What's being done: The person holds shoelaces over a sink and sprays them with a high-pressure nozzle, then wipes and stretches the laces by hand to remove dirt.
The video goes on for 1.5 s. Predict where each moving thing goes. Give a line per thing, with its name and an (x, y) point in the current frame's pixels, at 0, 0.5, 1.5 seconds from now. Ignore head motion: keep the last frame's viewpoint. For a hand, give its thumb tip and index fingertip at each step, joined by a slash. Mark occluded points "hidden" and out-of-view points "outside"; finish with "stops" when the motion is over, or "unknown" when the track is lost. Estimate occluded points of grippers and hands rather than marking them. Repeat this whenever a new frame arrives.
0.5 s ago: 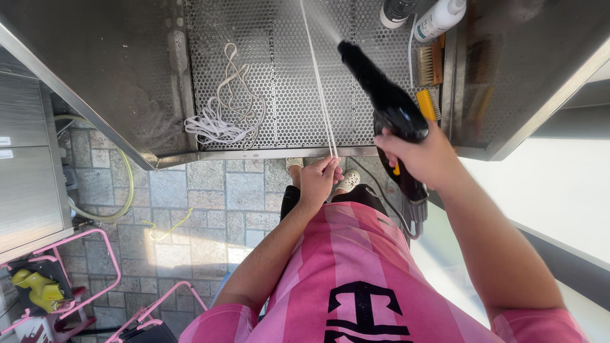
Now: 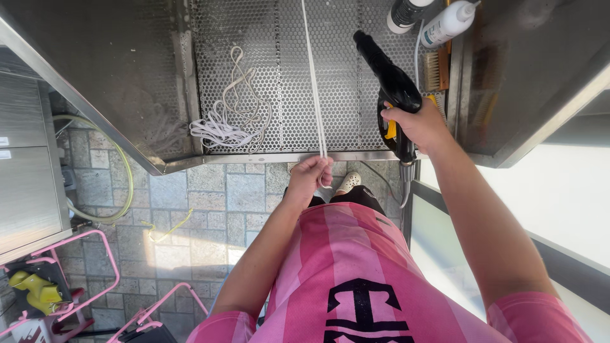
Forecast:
black spray gun with yellow trigger: (398, 90) (405, 61) (396, 37)
long white shoelace: (314, 86) (295, 50) outside
left hand: (323, 161)/(331, 160) (291, 106)/(303, 103) (306, 87)/(307, 78)
right hand: (386, 114)/(389, 106) (399, 74)/(419, 56) (330, 59)/(327, 61)

